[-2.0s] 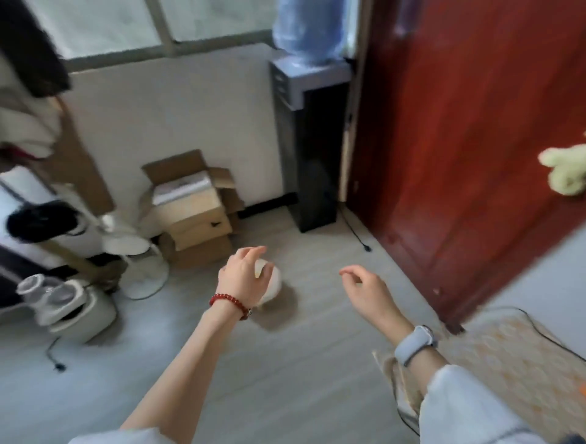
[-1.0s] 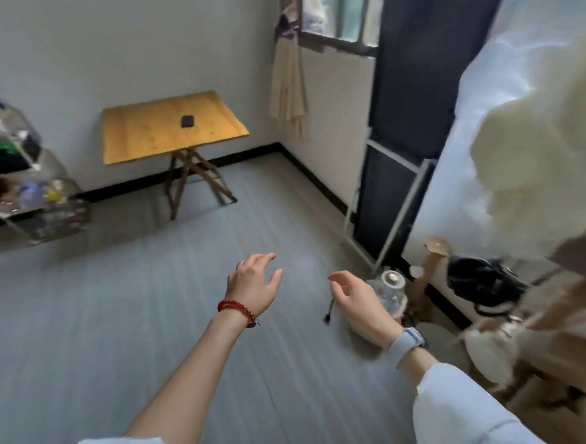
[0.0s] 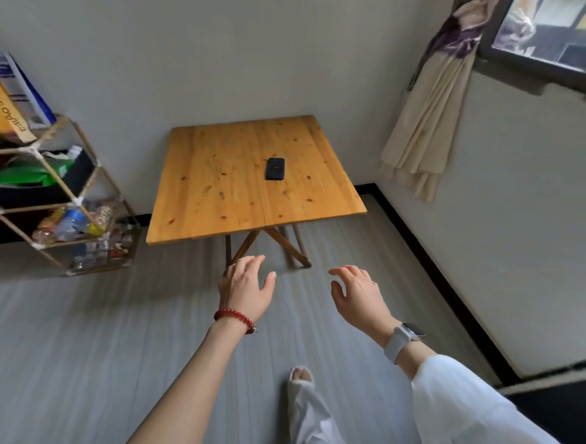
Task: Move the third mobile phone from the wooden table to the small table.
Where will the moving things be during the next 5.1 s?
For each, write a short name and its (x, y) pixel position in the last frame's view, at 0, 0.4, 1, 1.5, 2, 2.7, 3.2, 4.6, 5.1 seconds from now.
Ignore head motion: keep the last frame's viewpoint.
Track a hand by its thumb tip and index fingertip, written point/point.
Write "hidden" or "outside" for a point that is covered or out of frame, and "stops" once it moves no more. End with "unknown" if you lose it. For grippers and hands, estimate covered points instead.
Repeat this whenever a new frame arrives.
black phone with red spider case: (275, 168) (275, 168) (275, 168) (276, 165) (317, 180) outside hidden hidden hidden
left hand: (271, 272)/(262, 256) (242, 192)/(236, 187) (243, 176)/(240, 168) (247, 181)/(242, 173) (285, 182)/(285, 178) (497, 412)/(521, 409) unknown
right hand: (333, 280)/(330, 269) (290, 196)/(289, 196) (273, 169)/(282, 173) (267, 170)/(283, 171) (306, 185)/(316, 186) outside unknown

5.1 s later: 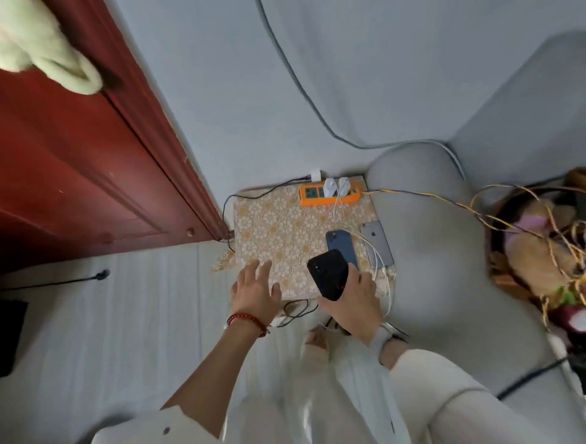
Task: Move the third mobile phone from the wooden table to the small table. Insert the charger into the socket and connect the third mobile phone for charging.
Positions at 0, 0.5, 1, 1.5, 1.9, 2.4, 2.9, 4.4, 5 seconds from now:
black phone with red spider case: (333, 282) (308, 249) (307, 252) stops
white charger plug: (316, 175) (316, 175) (316, 175) (311, 175) (283, 185) (321, 183) (321, 188) (315, 191) (314, 191)
black multi-head charging cable: (226, 201) (226, 201) (226, 201) (263, 220) (273, 227) (262, 222) (261, 206) (259, 199) (256, 203)
left hand: (275, 282)/(267, 259) (276, 268)/(269, 246) (270, 224)/(265, 203) (266, 210)/(264, 210) (270, 211)/(273, 211) (250, 221)/(252, 222) (254, 203)/(257, 205) (249, 198)/(252, 201) (246, 201)/(250, 203)
right hand: (317, 295)/(347, 262) (294, 255)/(314, 232) (292, 257)/(313, 235) (299, 249)/(314, 234) (280, 206)/(276, 195) (329, 169)/(328, 175) (327, 166)/(323, 175) (317, 184)/(320, 187) (313, 187)/(317, 185)

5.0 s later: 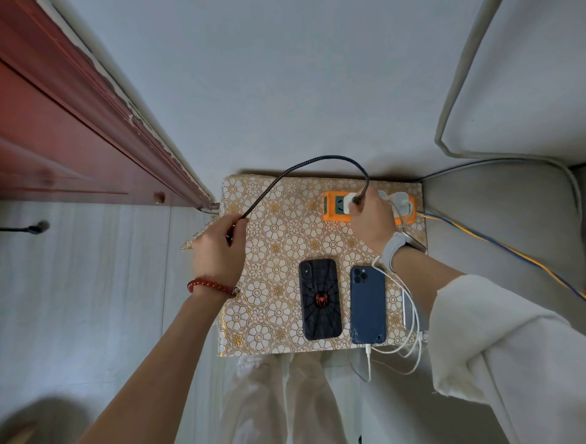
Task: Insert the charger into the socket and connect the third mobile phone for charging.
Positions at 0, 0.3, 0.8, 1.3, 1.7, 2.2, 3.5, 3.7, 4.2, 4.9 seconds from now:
black multi-head charging cable: (256, 201) (262, 190) (253, 206) (234, 248) (278, 297) (199, 326) outside outside outside outside
left hand: (240, 217)/(246, 218) (246, 205)/(252, 207) (242, 224)/(242, 217) (243, 256)/(245, 261) (230, 261)/(247, 258) (228, 338)/(245, 354) outside outside/(159, 439) outside outside
right hand: (352, 200)/(358, 197) (356, 197)/(360, 197) (357, 196)/(360, 196) (285, 316)/(281, 279) (261, 322)/(253, 331) (279, 365)/(265, 334) outside outside outside outside

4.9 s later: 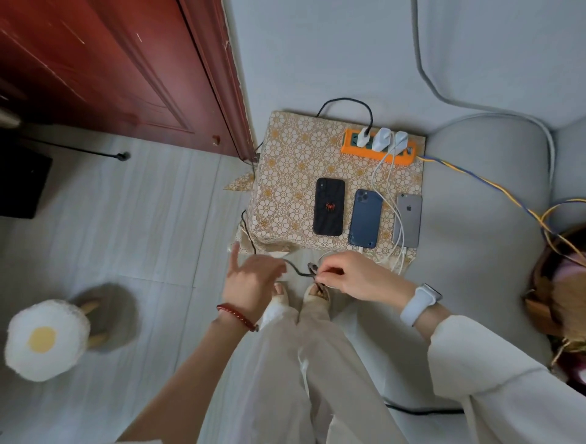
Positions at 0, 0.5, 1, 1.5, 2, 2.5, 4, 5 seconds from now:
black multi-head charging cable: (256, 256) (250, 251) (252, 265) (247, 269) (251, 276) (314, 251) (324, 249) (329, 247)
left hand: (273, 271)/(279, 272) (244, 260)/(249, 257) (289, 267)/(291, 267) (243, 273)/(249, 269) (244, 279)/(248, 280) (314, 229)/(323, 231) (323, 217)/(327, 218) (327, 210)/(329, 211)
right hand: (317, 272)/(319, 281) (343, 268)/(348, 276) (341, 270)/(341, 275) (376, 247)/(375, 251) (388, 214)/(383, 217) (329, 256)/(321, 261) (345, 216)/(339, 221) (342, 235)/(341, 250)

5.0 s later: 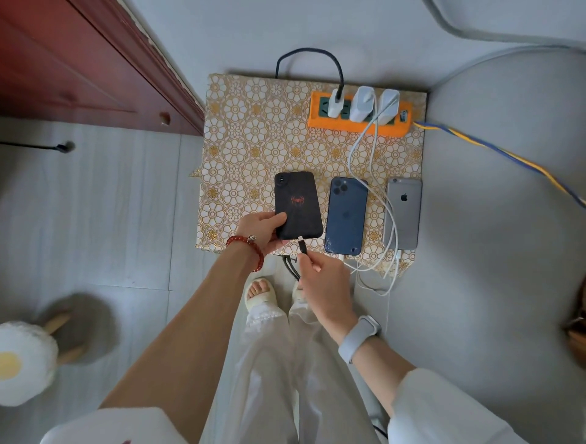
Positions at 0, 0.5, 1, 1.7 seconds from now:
black phone with red spider case: (299, 204) (300, 207) (297, 213) (301, 217)
black multi-head charging cable: (291, 268) (291, 270) (291, 271) (300, 282)
left hand: (287, 215)/(289, 218) (290, 221)/(293, 222) (284, 233)/(285, 225) (289, 243)/(286, 227)
right hand: (306, 252)/(304, 277) (307, 256)/(305, 279) (307, 264)/(300, 275) (319, 250)/(312, 218)

